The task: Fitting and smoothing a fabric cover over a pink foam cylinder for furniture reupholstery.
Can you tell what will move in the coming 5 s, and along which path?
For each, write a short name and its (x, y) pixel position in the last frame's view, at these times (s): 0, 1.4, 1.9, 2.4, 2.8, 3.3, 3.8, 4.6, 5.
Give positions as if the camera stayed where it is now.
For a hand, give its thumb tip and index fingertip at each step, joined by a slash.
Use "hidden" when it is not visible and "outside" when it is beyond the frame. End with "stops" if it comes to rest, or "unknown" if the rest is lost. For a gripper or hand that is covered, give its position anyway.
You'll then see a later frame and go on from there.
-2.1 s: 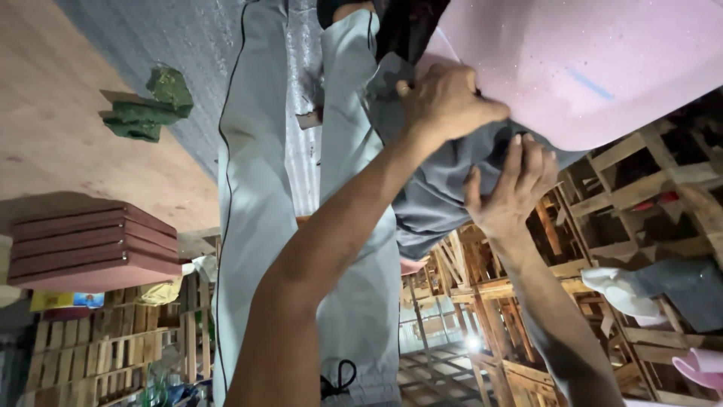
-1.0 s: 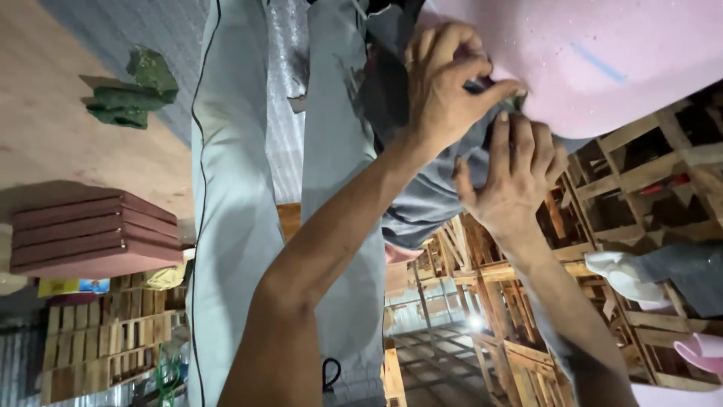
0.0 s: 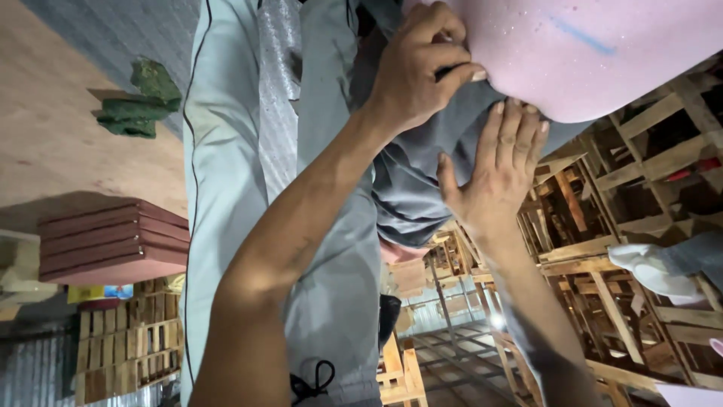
gray and dusty-rose fabric cover: (416, 181) (389, 139) (413, 148) (427, 163) (443, 179) (464, 203) (534, 234) (621, 153) (669, 171)
left hand: (483, 82)/(467, 67) (458, 22)/(448, 9) unknown
right hand: (448, 152)/(504, 107) (413, 137)/(435, 97) (417, 177)/(427, 165) (478, 166)/(501, 154) (495, 188)/(514, 184) (514, 188)/(523, 184) (634, 162)/(660, 160) outside outside

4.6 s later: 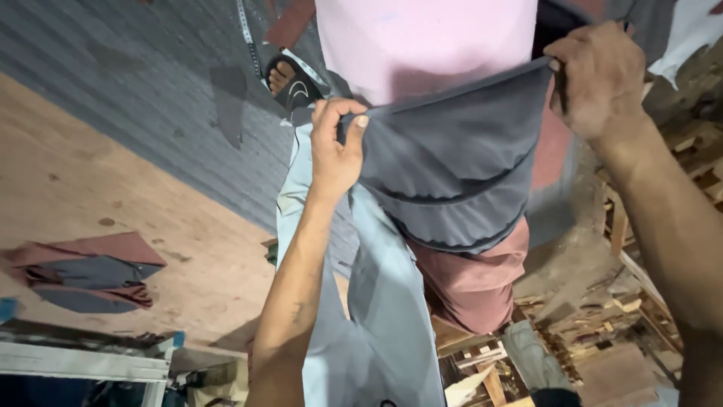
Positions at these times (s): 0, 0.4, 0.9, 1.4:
gray and dusty-rose fabric cover: (458, 198) (478, 200) (478, 196) (457, 195)
left hand: (364, 119)/(360, 113) (433, 118)/(425, 94) (441, 95)/(432, 86) (437, 95)/(419, 93)
right hand: (553, 66)/(551, 57) (524, 90)/(520, 78) (524, 77)/(526, 69) (484, 107)/(488, 89)

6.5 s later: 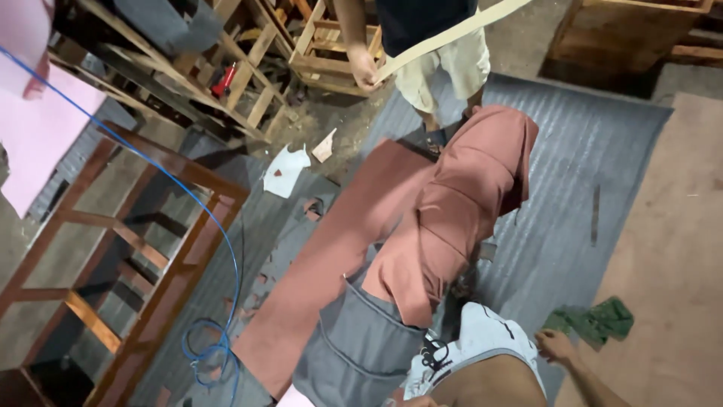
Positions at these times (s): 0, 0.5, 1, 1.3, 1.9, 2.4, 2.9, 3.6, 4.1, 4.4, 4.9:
right hand: (534, 331)/(533, 338) (544, 329)/(542, 333) (537, 319)/(536, 324) (532, 316)/(533, 324) (543, 346)/(547, 347) (508, 279)/(510, 279) (492, 312)/(493, 319) (505, 343)/(505, 347) (506, 336)/(505, 341) (509, 342)/(509, 350) (509, 348)/(509, 355)

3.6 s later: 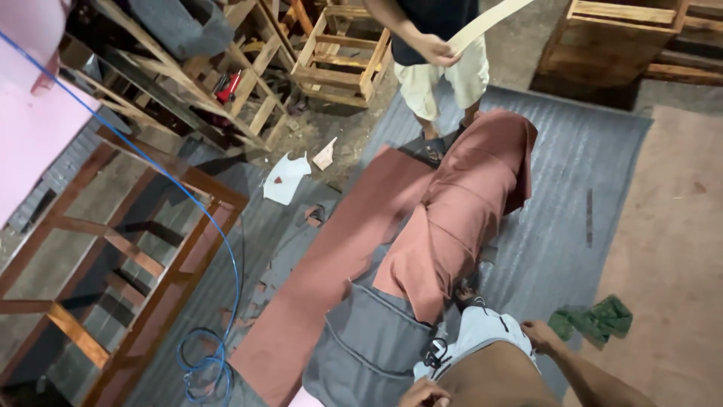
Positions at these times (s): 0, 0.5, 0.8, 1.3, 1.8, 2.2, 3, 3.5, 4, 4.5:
left hand: (448, 396)/(445, 392) (453, 403)/(455, 395) outside/(468, 392) outside (461, 395)/(454, 394) (483, 330)/(478, 336) (502, 293)/(498, 305) (523, 299)/(522, 305) (524, 314)/(522, 314) (510, 282)/(500, 294)
right hand: (517, 324)/(517, 329) (519, 316)/(518, 322) (523, 321)/(523, 329) (523, 327)/(522, 335) (529, 326)/(528, 328) (528, 246)/(527, 253) (513, 220)/(512, 224) (456, 300)/(433, 304) (450, 328)/(440, 338) (546, 228)/(549, 237)

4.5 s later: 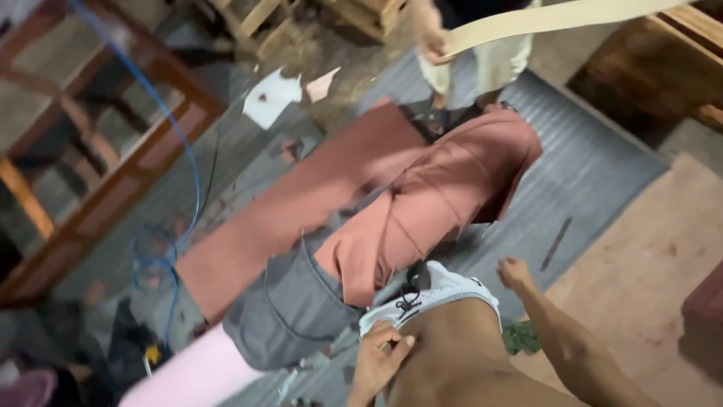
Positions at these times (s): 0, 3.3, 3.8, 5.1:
long tan cardboard strip: (565, 16) (361, 352) outside outside
right hand: (498, 259)/(497, 268) (376, 348)/(375, 338) outside unknown

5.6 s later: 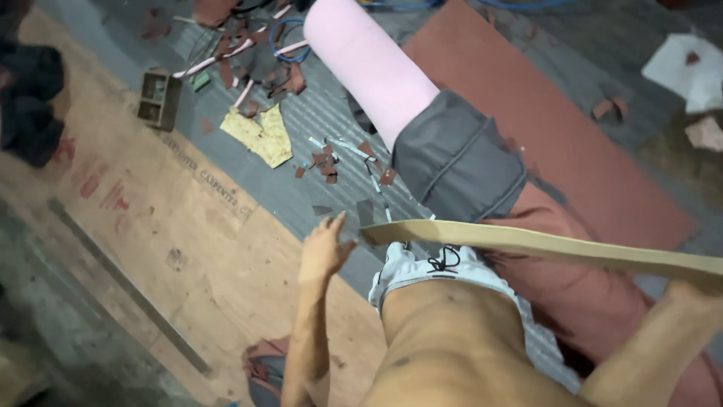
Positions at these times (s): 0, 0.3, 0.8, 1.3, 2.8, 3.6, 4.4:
long tan cardboard strip: (587, 243) (614, 234) (507, 219) (355, 292) outside outside outside
left hand: (357, 242)/(346, 218) (423, 280)/(414, 252) (411, 266)/(379, 235) (310, 328)/(311, 324) outside outside (19, 400)/(32, 392)

